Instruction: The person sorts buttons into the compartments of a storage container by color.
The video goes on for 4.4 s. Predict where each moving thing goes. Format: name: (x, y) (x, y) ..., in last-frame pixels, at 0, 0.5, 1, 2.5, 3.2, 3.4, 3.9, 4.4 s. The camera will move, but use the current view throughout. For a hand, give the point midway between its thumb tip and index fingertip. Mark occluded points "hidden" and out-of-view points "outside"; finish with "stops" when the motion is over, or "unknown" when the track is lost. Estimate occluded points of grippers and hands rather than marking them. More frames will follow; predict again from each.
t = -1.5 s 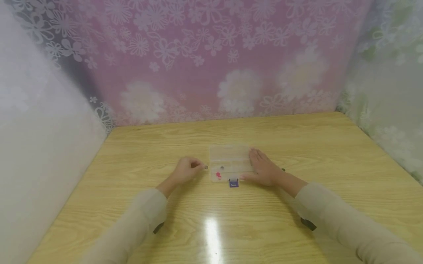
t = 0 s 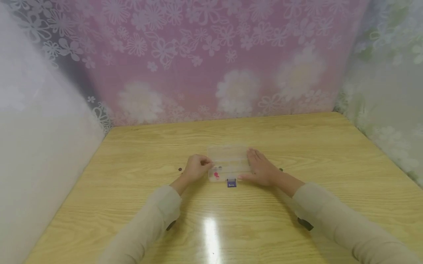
left hand: (218, 164) (212, 164) (203, 163) (184, 167) stops

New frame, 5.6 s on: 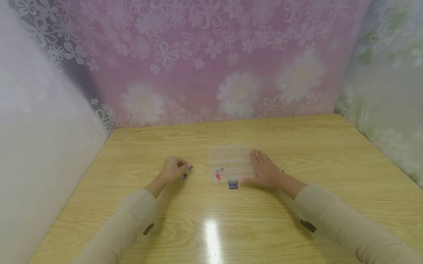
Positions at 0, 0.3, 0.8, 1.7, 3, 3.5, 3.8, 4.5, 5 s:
dark brown button: (190, 167) (197, 165) (206, 162) (226, 159) (238, 166) stops
left hand: (195, 167) (201, 165) (210, 162) (230, 158) (243, 166) (240, 162) (237, 160) (226, 161) (215, 159)

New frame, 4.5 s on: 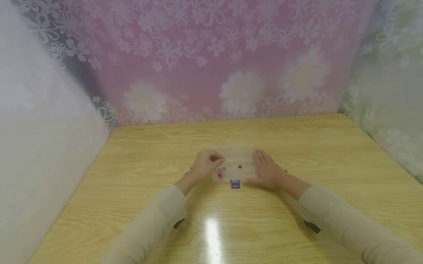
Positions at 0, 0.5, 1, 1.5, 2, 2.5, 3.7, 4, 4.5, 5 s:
dark brown button: (186, 174) (186, 174) (186, 174) (186, 174) (186, 174) (188, 174) (188, 172) (187, 172) (189, 169) (195, 165)
left hand: (228, 160) (218, 158) (207, 162) (197, 165) (193, 171) (192, 173) (191, 171) (190, 171) (192, 169) (198, 165)

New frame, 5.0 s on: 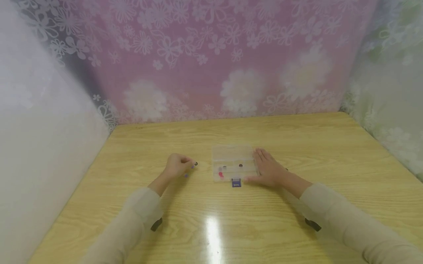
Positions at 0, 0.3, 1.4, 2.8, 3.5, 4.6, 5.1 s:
dark brown button: (196, 164) (202, 162) (227, 159) (239, 166) stops
left hand: (199, 163) (205, 162) (230, 158) (244, 164) (240, 161) (220, 161) (211, 160)

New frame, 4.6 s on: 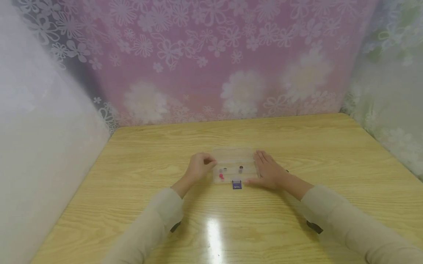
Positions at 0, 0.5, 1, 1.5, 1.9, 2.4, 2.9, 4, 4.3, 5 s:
blue button: (192, 169) (192, 169) (192, 169) (192, 169) (193, 170) (193, 170) (194, 170) (193, 167) (193, 166) (201, 164)
left hand: (221, 162) (212, 161) (201, 162) (198, 167) (198, 169) (198, 169) (198, 169) (197, 168) (197, 168) (205, 164)

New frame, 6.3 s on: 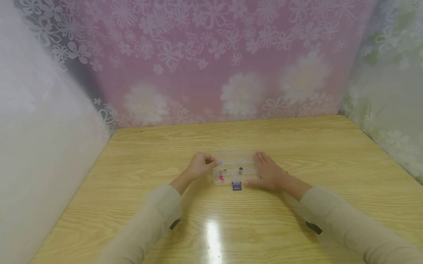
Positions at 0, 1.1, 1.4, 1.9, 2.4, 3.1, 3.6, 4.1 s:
blue button: (219, 162) (237, 167) (243, 168) (251, 171) (251, 174) hidden hidden hidden
left hand: (223, 163) (240, 168) (245, 169) (252, 171) (254, 174) (251, 171) (235, 165) (224, 167)

